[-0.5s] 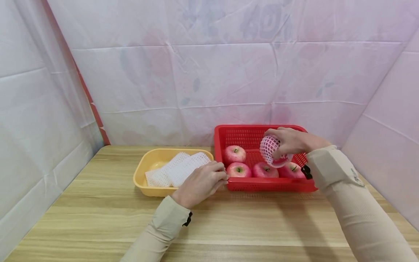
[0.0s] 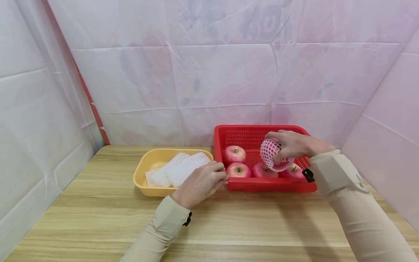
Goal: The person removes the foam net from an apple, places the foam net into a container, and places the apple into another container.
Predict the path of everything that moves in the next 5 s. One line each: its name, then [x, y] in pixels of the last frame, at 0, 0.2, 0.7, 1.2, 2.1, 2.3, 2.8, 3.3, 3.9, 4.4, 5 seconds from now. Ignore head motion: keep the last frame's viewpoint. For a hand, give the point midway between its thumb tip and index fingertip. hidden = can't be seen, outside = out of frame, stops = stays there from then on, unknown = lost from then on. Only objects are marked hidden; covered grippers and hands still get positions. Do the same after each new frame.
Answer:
red apple: [273, 153] [273, 154] [275, 158] [274, 161] [274, 167] [274, 170] [273, 178] [269, 191] [264, 213] [260, 225] [255, 241]
white foam net: [273, 154] [274, 155] [275, 160] [275, 162] [275, 170] [274, 172] [274, 181] [269, 194] [264, 216] [260, 229] [254, 244]
right hand: [277, 153] [277, 155] [279, 158] [278, 161] [278, 169] [277, 172] [276, 181] [272, 196] [264, 220] [262, 233] [253, 256]

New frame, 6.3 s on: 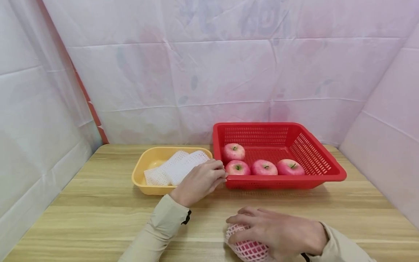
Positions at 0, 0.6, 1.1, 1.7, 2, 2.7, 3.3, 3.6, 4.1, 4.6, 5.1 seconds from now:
left hand: [233, 182] [234, 183] [234, 182] [241, 190] [250, 215] [261, 243] [267, 252] [264, 251] [257, 248] [244, 243] [241, 241]
right hand: outside [253, 254] [263, 234] [278, 220] [281, 218] stops

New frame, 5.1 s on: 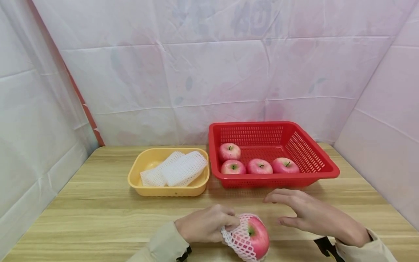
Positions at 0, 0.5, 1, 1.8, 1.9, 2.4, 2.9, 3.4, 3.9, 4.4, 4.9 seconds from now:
red apple: [249, 237] [249, 237] [249, 236] [250, 235] [250, 235] [251, 234] [254, 233] [257, 232] stops
white foam net: [239, 238] [240, 238] [240, 238] [239, 237] [239, 237] [239, 237] [235, 236] [231, 234] [225, 224] [221, 215] [217, 202]
left hand: [237, 239] [238, 243] [237, 243] [243, 246] [243, 246] [239, 243] [235, 241] [231, 239] [222, 226] [211, 214] [205, 203]
right hand: [277, 217] [277, 220] [272, 235] [257, 243] [255, 243] [256, 240] [257, 241] [259, 240] [262, 237] stops

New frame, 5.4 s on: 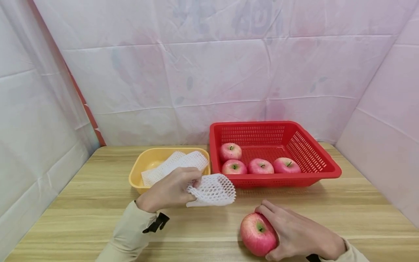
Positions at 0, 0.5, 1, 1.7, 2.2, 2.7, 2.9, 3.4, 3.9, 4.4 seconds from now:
white foam net: [212, 191] [201, 175] [191, 167] [171, 154] [165, 154] [160, 155] [158, 156] [156, 157] stops
left hand: [199, 194] [187, 182] [182, 171] [169, 159] [162, 156] [154, 160] [152, 161] [148, 158] [155, 154] [174, 157]

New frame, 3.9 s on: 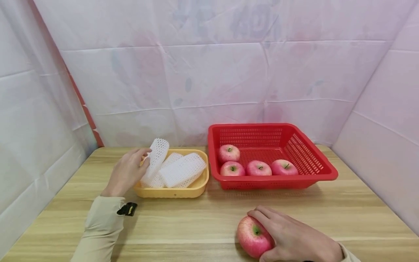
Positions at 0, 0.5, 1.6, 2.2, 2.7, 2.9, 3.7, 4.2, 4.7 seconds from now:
red apple: [256, 236] [256, 236] [256, 237] [256, 233] [256, 223] [257, 220] [260, 204] [262, 194] [261, 187]
left hand: [153, 155] [173, 158] [226, 180] stops
right hand: [258, 242] [258, 242] [258, 242] [259, 239] [259, 227] [260, 224] [263, 208] [265, 194] [264, 188]

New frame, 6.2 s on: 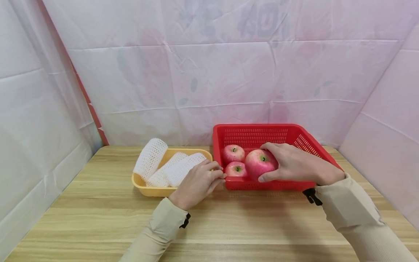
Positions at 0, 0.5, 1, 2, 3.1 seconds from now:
red apple: [261, 165] [258, 160] [258, 152] [259, 148] [258, 148]
right hand: [267, 167] [265, 159] [265, 154] [267, 148] [266, 148]

